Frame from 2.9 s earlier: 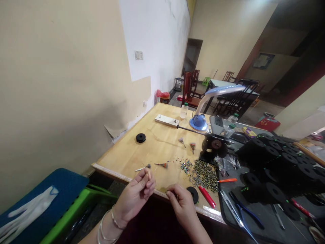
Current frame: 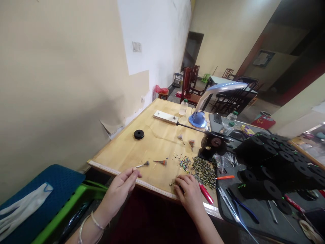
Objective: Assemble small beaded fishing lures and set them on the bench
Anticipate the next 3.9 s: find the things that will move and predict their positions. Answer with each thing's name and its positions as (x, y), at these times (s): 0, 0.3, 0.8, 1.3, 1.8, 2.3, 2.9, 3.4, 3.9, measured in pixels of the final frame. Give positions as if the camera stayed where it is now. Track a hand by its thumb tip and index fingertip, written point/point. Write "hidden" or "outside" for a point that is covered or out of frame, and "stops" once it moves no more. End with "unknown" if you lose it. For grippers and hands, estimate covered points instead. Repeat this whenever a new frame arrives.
dark gray bead bundle with white stem: (143, 165) (143, 165) (143, 165) (143, 165) (143, 165) (147, 166) (159, 215) (159, 212) (157, 209)
left hand: (140, 171)/(142, 178) (162, 189)/(159, 202) (158, 173)/(157, 170) (177, 202)/(172, 208) (159, 187)/(160, 187) (147, 169)/(151, 166) (165, 210)/(161, 215) (166, 213)/(161, 214) (163, 211)/(159, 215)
right hand: (178, 184)/(175, 181) (175, 195)/(175, 179) (174, 191)/(173, 197) (180, 191)/(178, 193) (179, 189)/(179, 196) (175, 197)/(176, 204) (163, 207)/(165, 214) (164, 207)/(165, 214) (161, 210)/(163, 221)

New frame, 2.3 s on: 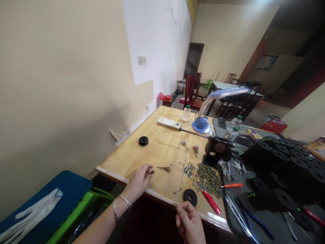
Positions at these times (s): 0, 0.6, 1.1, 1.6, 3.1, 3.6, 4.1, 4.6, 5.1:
dark gray bead bundle with white stem: (150, 171) (163, 220) (162, 216) (161, 214) (161, 216) (161, 216) (161, 217) (161, 217) (164, 220)
left hand: (151, 175)/(154, 172) (168, 218)/(164, 224) (170, 221)/(165, 223) (167, 219)/(163, 223) (159, 220)/(162, 226) (158, 221)/(162, 226) (159, 220)/(163, 227) (160, 221)/(163, 228) (162, 223)/(164, 231)
right hand: (178, 204)/(180, 213) (167, 215)/(168, 223) (167, 214)/(169, 223) (164, 218)/(166, 231) (166, 220)/(166, 232) (165, 220)/(166, 232) (166, 220)/(165, 232) (166, 218)/(167, 229) (168, 214)/(170, 222)

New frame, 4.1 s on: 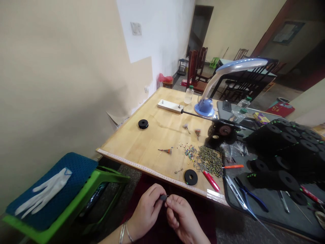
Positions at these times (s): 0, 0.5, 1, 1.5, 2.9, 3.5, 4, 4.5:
dark gray bead bundle with white stem: (163, 198) (163, 198) (165, 200) (165, 200) (149, 177) (159, 188) (160, 188) (162, 199)
left hand: (161, 197)/(165, 202) (162, 198)/(166, 203) (165, 199)/(167, 205) (166, 199)/(167, 205) (158, 175)/(159, 180) (170, 192)/(167, 197) (167, 194)/(166, 192) (170, 196)/(164, 199)
right hand: (168, 197)/(168, 206) (168, 195)/(170, 204) (170, 192)/(172, 198) (174, 190)/(175, 195) (173, 199)/(177, 203) (169, 197)/(169, 189) (168, 194)/(171, 201) (171, 192)/(172, 198)

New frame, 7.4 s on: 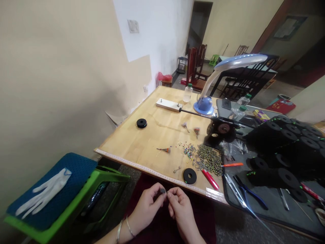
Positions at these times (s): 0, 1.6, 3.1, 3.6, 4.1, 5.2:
dark gray bead bundle with white stem: (162, 192) (159, 185) (155, 184) (153, 184) (154, 181) hidden
left hand: (166, 194)/(165, 199) (163, 185)/(166, 188) (167, 183)/(161, 190) (166, 181)/(162, 187) (168, 180)/(166, 187) (160, 146)/(161, 142)
right hand: (169, 190)/(169, 197) (166, 203)/(169, 206) unknown

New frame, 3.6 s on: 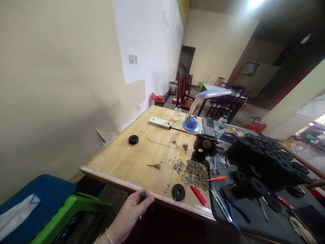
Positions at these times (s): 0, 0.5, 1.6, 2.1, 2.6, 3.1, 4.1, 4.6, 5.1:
dark gray bead bundle with white stem: (143, 198) (144, 195) hidden (138, 168) stops
pale gray fan-shaped bead bundle: (175, 142) (175, 142) (175, 142) (173, 156) (171, 178) (159, 207) (156, 206) (152, 202) (152, 203)
left hand: (156, 194)/(151, 202) (157, 193)/(155, 202) (151, 160)/(151, 157) unknown

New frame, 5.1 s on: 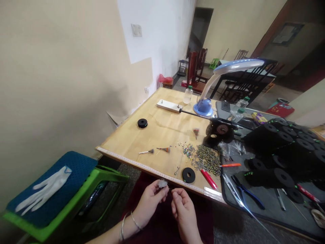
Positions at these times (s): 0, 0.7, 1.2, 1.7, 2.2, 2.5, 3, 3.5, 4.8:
right hand: (175, 191)/(172, 194) (170, 194)/(169, 191) (172, 197)/(177, 181) (171, 200)/(176, 181) (171, 203)/(176, 183) (171, 203)/(176, 183) (171, 202)/(177, 182) (172, 202)/(176, 183) (172, 196)/(173, 184)

